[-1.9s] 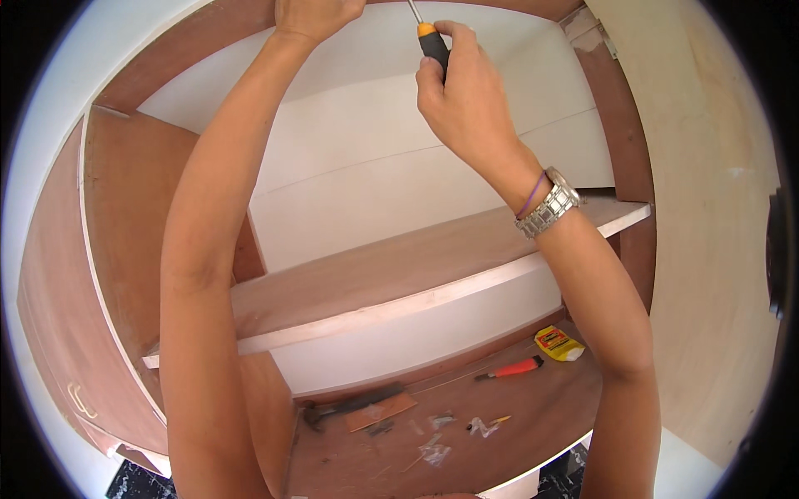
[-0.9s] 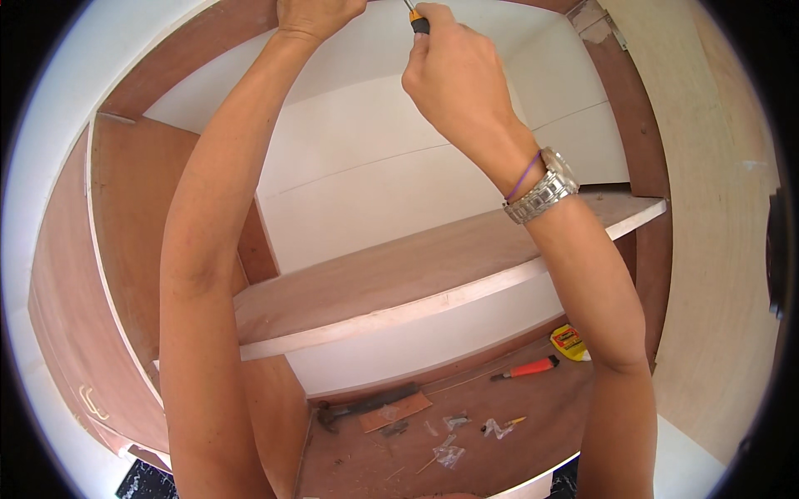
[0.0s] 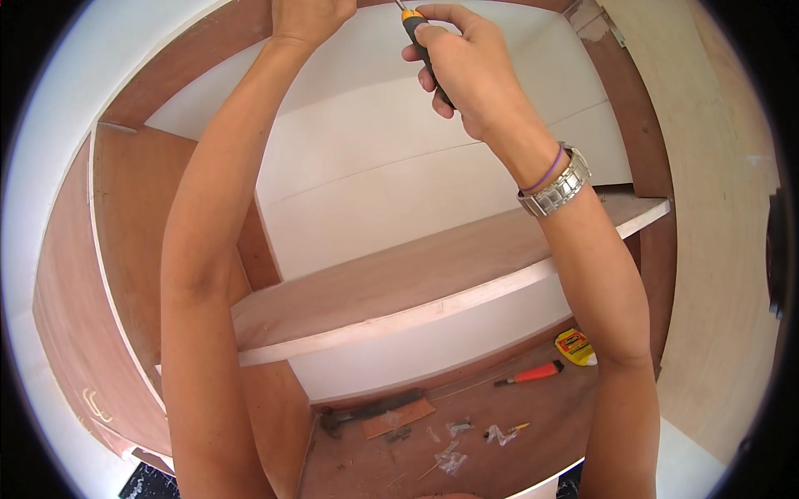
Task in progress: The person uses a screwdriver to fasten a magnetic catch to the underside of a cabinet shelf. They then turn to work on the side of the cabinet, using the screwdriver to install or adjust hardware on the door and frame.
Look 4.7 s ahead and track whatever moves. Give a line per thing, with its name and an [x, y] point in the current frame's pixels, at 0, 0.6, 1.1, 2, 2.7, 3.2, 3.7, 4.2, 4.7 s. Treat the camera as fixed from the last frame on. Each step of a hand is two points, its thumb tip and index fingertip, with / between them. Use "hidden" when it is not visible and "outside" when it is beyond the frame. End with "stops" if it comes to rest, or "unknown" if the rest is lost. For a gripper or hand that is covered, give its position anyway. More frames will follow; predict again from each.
screwdriver with black and orange handle: [411, 17] [411, 14] [415, 21] [409, 15] [522, 138] [520, 154] [516, 159] [514, 163] [476, 61]
right hand: [422, 36]/[426, 28] [412, 28]/[418, 26] [412, 49]/[433, 31] [407, 33]/[416, 32] [533, 155]/[534, 141] [535, 175]/[533, 162] [532, 180]/[530, 168] [532, 183]/[528, 170] [497, 100]/[496, 79]

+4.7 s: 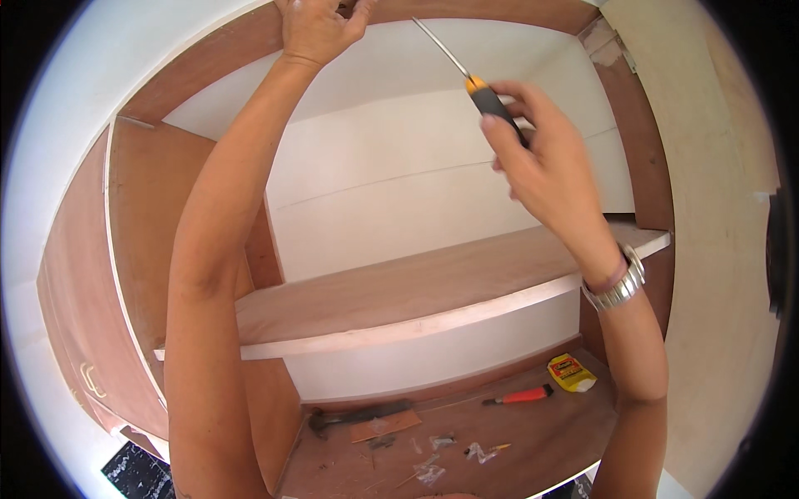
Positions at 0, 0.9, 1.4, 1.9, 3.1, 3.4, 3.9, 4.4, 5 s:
screwdriver with black and orange handle: [477, 86] [432, 44] [432, 39] [424, 36] [501, 135] [514, 185] [508, 191] [507, 195] [508, 173]
right hand: [494, 127]/[497, 104] [447, 72]/[454, 56] [441, 64]/[450, 49] [428, 55]/[437, 42] [514, 156]/[509, 134] [530, 207]/[526, 185] [526, 213]/[522, 194] [524, 215]/[519, 195] [514, 214]/[523, 198]

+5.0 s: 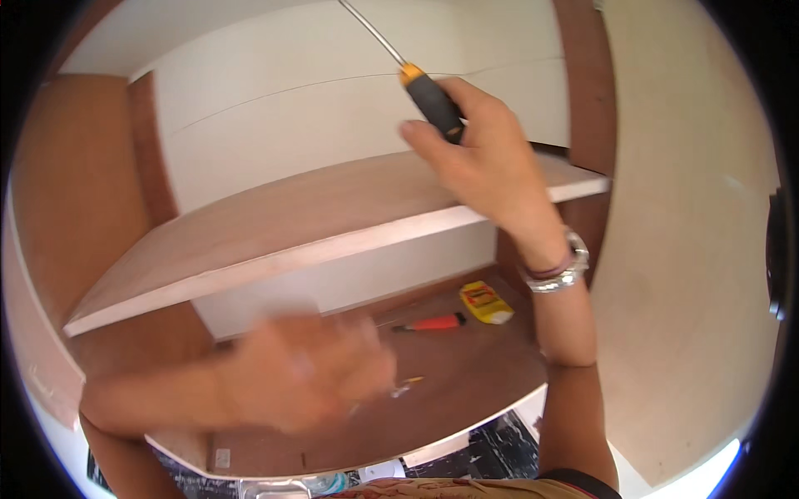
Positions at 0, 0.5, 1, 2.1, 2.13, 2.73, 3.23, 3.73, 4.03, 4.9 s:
screwdriver with black and orange handle: [413, 77] hidden hidden [553, 371] [556, 371] [537, 367] [540, 384] [537, 391] [595, 391] [578, 382]
wooden cabinet door with cream handle: [687, 218] [687, 218] [731, 279] [597, 157] [604, 160] [579, 171] [569, 183] [566, 194] [594, 198] [589, 178]
left hand: [369, 375]/[375, 361] [416, 346]/[418, 337] [435, 416]/[461, 397] [507, 445]/[524, 422] [507, 444]/[523, 422] [491, 439]/[512, 412] [503, 442]/[487, 446] [501, 444]/[509, 438] [504, 444]/[520, 429] [495, 447]/[500, 444]

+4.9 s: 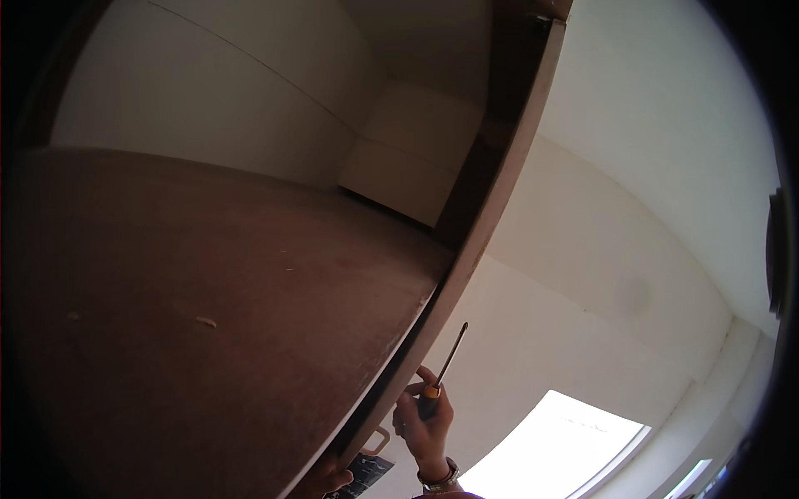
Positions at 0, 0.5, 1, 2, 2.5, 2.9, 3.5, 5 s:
screwdriver with black and orange handle: [432, 392] [426, 391] [426, 387] [426, 399] [424, 398] [422, 398] [422, 399] [408, 422]
wooden cabinet door with cream handle: [469, 262] [466, 262] [456, 254] [490, 264] [490, 259] [486, 261] [487, 261] [461, 279]
left hand: [343, 473]/[340, 470] [344, 474]/[348, 455] [346, 475]/[340, 477] [377, 471]/[370, 462] [372, 475]/[365, 461] [358, 473]/[355, 472] [364, 470]/[364, 461] [368, 469]/[365, 463]
right hand: [402, 393]/[414, 369] [398, 393]/[411, 368] [398, 391]/[406, 371] [412, 401]/[411, 394] [410, 401]/[408, 395] [408, 403]/[404, 400] [408, 403]/[404, 400] [393, 425]/[389, 417]

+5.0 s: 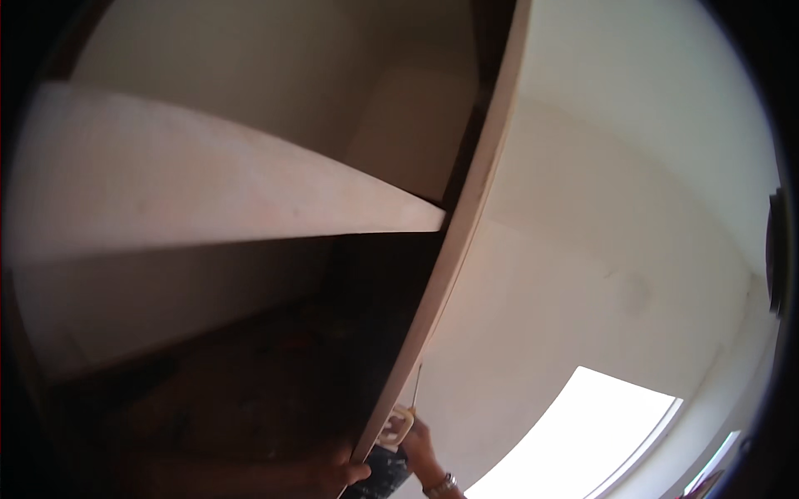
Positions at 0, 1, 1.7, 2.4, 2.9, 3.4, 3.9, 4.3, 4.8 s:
screwdriver with black and orange handle: [411, 412] [438, 442] [437, 444] [443, 442] [441, 441] [444, 443] [438, 442] [454, 407] [468, 397]
wooden cabinet door with cream handle: [456, 243] [531, 235] [531, 237] [534, 243] [529, 247] [535, 241] [521, 225] [483, 216] [458, 281]
left hand: [366, 468]/[364, 462] [405, 477]/[406, 469] [408, 477]/[410, 470] [413, 475]/[415, 467] [412, 475]/[413, 466] [410, 478]/[411, 469] [406, 477]/[407, 467] [400, 460]/[397, 445] [342, 369]/[351, 353]
right hand: [394, 415]/[388, 408] [434, 411]/[431, 405] [437, 412]/[432, 408] [439, 412]/[437, 403] [437, 412]/[435, 405] [437, 414]/[435, 407] [432, 415]/[429, 410] [435, 411]/[433, 399] [442, 400]/[439, 387]

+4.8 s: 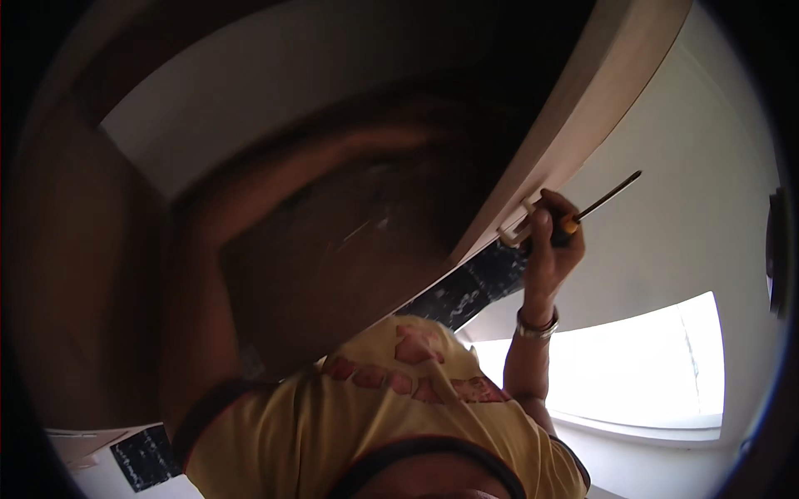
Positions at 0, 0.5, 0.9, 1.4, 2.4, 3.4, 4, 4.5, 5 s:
screwdriver with black and orange handle: [571, 223] [580, 236] [598, 269] [585, 261] [593, 227] [597, 241] [605, 238] stops
wooden cabinet door with cream handle: [599, 81] [610, 113] [643, 167] [669, 105] [657, 80] [650, 123] [614, 163] stops
left hand: [450, 140]/[467, 127] [430, 156]/[437, 153] [460, 158]/[462, 154] [504, 148]/[512, 143] [609, 218]/[606, 213] [480, 125]/[488, 125] [430, 125]/[434, 116] [423, 140]/[432, 131] [420, 154]/[432, 141]
right hand: [541, 211]/[547, 196] [551, 214]/[552, 204] [573, 247]/[569, 245] [565, 247]/[563, 239] [575, 216]/[575, 201] [582, 226]/[578, 230] [588, 231]/[582, 232] [584, 230]/[582, 233] [582, 229]/[577, 230]

